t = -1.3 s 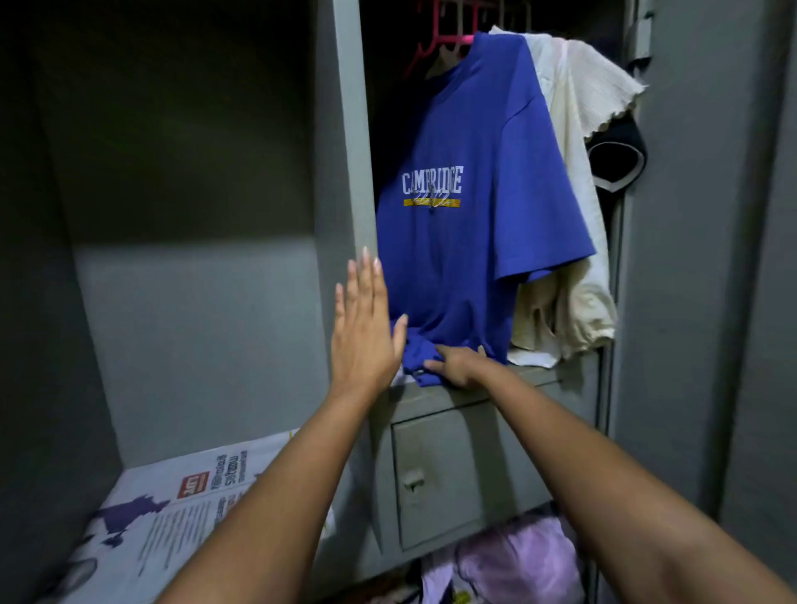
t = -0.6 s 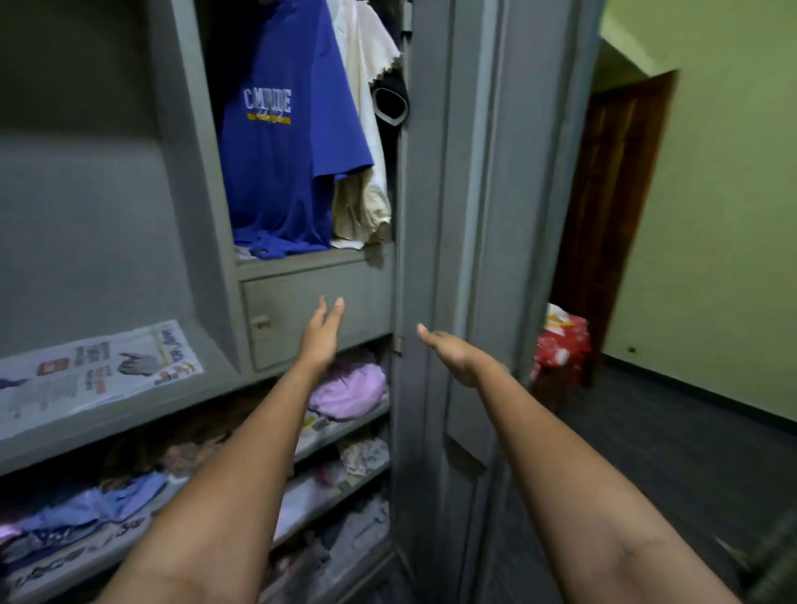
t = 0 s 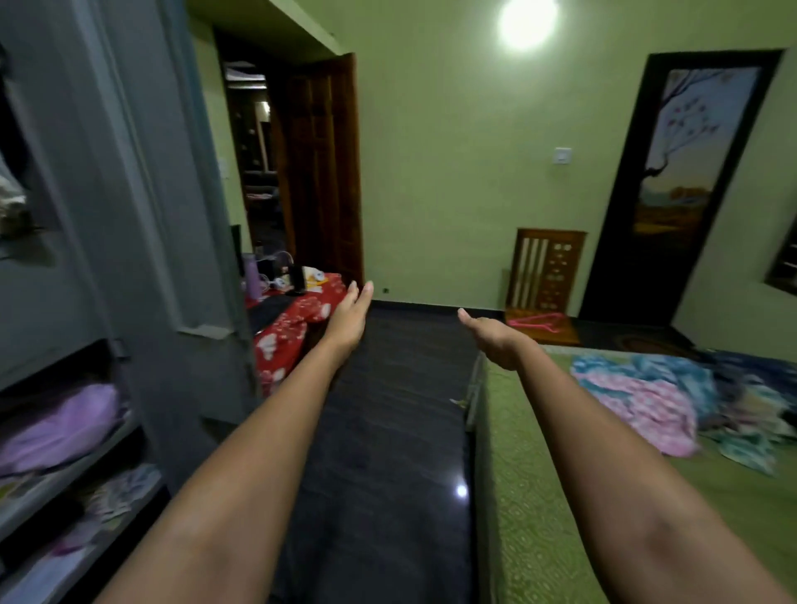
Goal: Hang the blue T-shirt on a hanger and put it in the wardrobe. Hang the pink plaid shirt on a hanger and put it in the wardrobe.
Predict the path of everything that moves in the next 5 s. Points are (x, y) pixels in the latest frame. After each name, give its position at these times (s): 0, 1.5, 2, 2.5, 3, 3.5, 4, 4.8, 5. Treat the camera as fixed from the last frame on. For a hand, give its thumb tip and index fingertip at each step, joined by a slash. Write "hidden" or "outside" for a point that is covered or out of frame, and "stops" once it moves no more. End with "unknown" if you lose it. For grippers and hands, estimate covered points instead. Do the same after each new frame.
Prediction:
pink plastic hanger: (538, 324) (538, 324) (538, 324) (538, 324) (538, 324) (538, 324) (537, 325) (556, 323) (560, 328)
left hand: (373, 282)/(360, 280) (418, 177)/(413, 182) (450, 183)/(449, 188) (491, 189)/(494, 195) (521, 218)/(521, 221) (528, 286)/(528, 289) (533, 320)/(532, 320) (546, 324)/(547, 318) (548, 329)/(549, 322)
right hand: (456, 305)/(466, 324) (468, 193)/(478, 203) (494, 198)/(505, 206) (527, 206)/(538, 219) (549, 234)/(552, 244) (549, 299)/(549, 303) (555, 332)/(553, 337) (565, 321)/(564, 320) (569, 328)/(567, 324)

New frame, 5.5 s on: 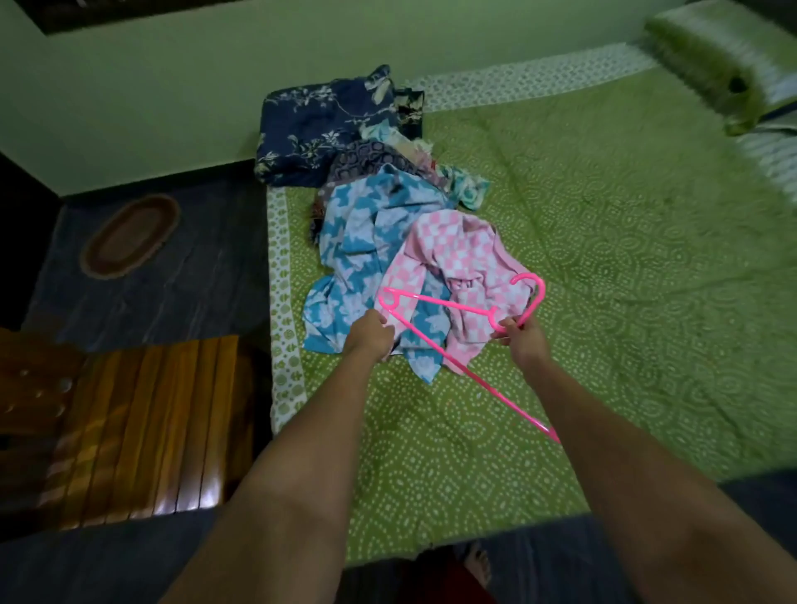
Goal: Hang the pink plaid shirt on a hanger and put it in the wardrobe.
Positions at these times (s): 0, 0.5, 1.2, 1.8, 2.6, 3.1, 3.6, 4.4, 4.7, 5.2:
pink plastic hanger: (479, 345) (461, 392) stops
pink and white checkered shirt: (458, 274) (458, 274) (460, 268) (445, 286) (442, 276) (425, 262) (371, 310) (403, 319) (407, 308) (407, 308)
left hand: (391, 327)/(382, 325) (402, 342)/(394, 343) (423, 247)/(413, 239) (405, 284)/(383, 290) (478, 268)/(452, 241) (413, 93)/(431, 117) (258, 211)/(261, 195) (320, 155)/(325, 167) (386, 277)/(365, 271) (395, 396)/(386, 384)
right hand: (502, 324)/(500, 327) (466, 355)/(470, 359) (457, 276)/(467, 274) (494, 275)/(516, 257) (462, 236)/(459, 236) (428, 159)/(414, 125) (493, 193)/(485, 166) (460, 147)/(462, 160) (486, 262)/(488, 266) (466, 381)/(463, 376)

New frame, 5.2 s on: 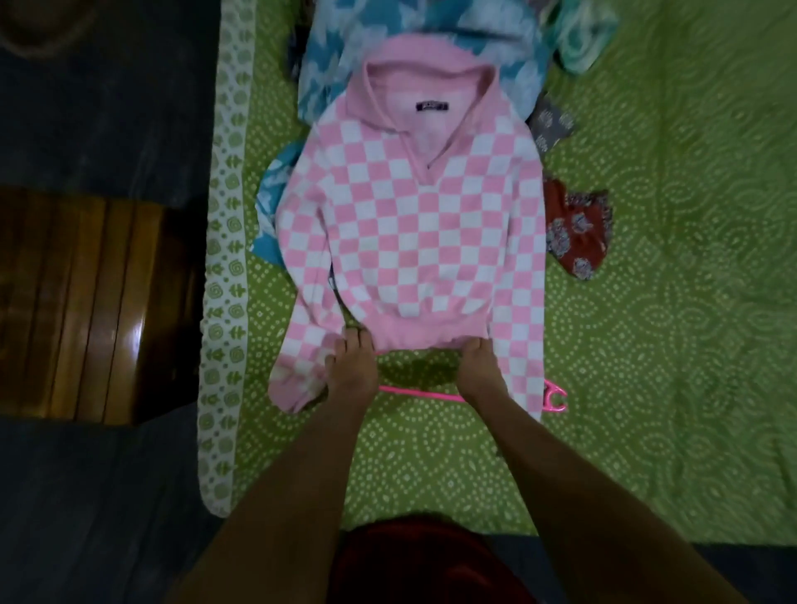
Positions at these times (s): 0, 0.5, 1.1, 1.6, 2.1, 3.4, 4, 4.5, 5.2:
pink plastic hanger: (436, 391) (406, 405) (408, 402) (495, 280) (509, 219) (557, 110) hidden hidden hidden
pink and white checkered shirt: (417, 224) (417, 224) (417, 224) (417, 224) (422, 237) (427, 258) (403, 160) (404, 331) (623, 318)
left hand: (366, 355)/(360, 332) (323, 415)/(327, 417) (320, 376)/(334, 375) (389, 243)/(394, 216) (381, 90)/(350, 118) (481, 107)/(448, 115) unknown
right hand: (470, 359)/(468, 346) (451, 389)/(459, 353) (442, 417)/(457, 404) (538, 267)/(541, 261) (542, 187)/(544, 226) (571, 84)/(594, 91) (654, 216)/(619, 207) outside unknown

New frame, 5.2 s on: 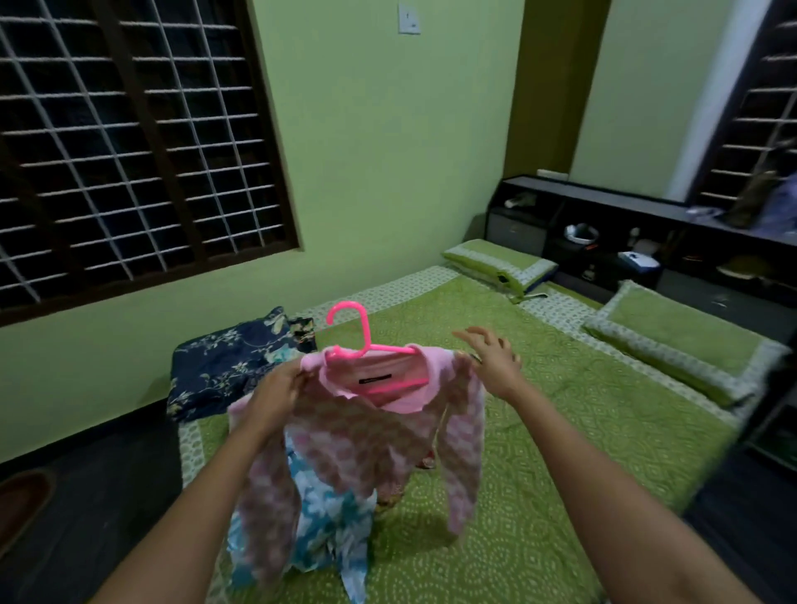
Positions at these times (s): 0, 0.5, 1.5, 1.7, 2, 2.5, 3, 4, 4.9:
pink plastic hanger: (371, 361) (454, 341) outside outside outside outside outside outside hidden
pink and white checkered shirt: (367, 430) (450, 429) outside outside outside outside outside outside outside
left hand: (309, 372)/(322, 361) (395, 342)/(405, 333) (767, 321)/(763, 312) outside outside outside outside outside unknown
right hand: (460, 354)/(458, 338) (550, 331)/(544, 330) outside outside outside outside outside outside unknown

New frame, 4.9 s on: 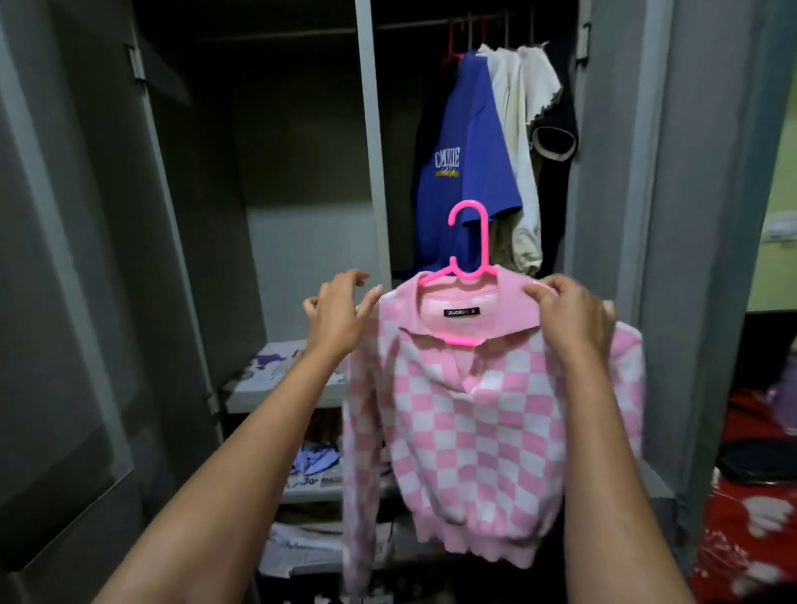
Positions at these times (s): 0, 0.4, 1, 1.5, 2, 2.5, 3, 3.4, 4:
pink plastic hanger: (471, 289) (498, 137) (438, 65) (428, 55) (425, 65) stops
pink and white checkered shirt: (479, 417) (495, 276) (450, 186) (448, 168) (449, 176) (418, 174) (430, 155) (412, 167) (402, 173)
left hand: (376, 283)/(365, 276) (387, 210)/(378, 205) (403, 126)/(380, 89) (408, 115)/(377, 78) (394, 145)/(373, 107) (386, 215)/(367, 177) (384, 221)/(370, 189) (395, 224)/(371, 190) (363, 268)/(361, 271)
right hand: (534, 276)/(541, 283) (558, 115)/(570, 122) (478, 51)/(480, 55) (456, 48)/(454, 46) (441, 84)/(464, 63) (449, 252)/(470, 258) (423, 230)/(427, 237) (429, 284)/(428, 283) (460, 290)/(474, 312)

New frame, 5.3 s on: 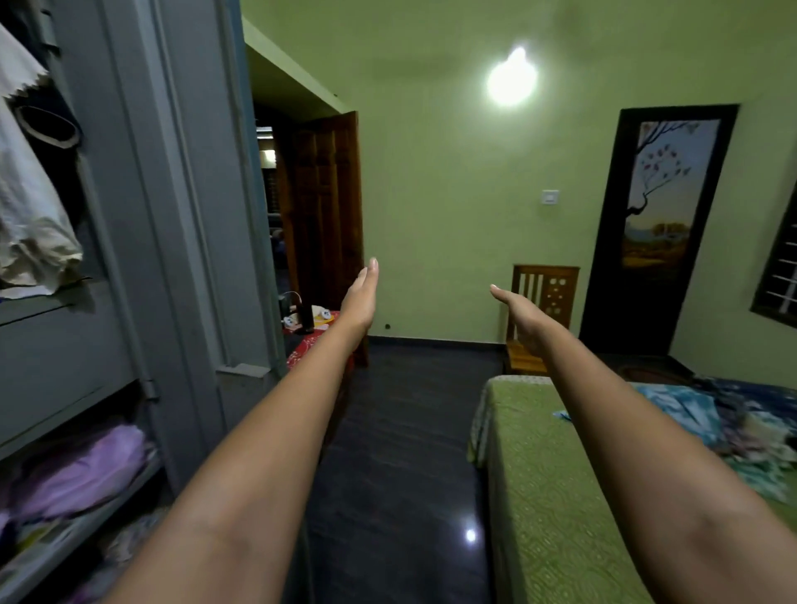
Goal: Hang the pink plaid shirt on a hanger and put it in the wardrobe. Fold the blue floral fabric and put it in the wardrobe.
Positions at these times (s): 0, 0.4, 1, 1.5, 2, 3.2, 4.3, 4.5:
left hand: (374, 259)/(369, 266) (402, 267)/(395, 274) (420, 238)/(413, 243) (420, 217)/(416, 221) (445, 217)/(444, 220) (593, 215)/(604, 221) (601, 365)/(600, 372) (600, 389)/(600, 395)
right hand: (487, 287)/(493, 294) (497, 289)/(507, 296) (480, 252)/(486, 259) (468, 226)/(474, 233) (482, 224)/(489, 229) (613, 227)/(635, 237) (608, 389)/(612, 399) (613, 403)/(624, 416)

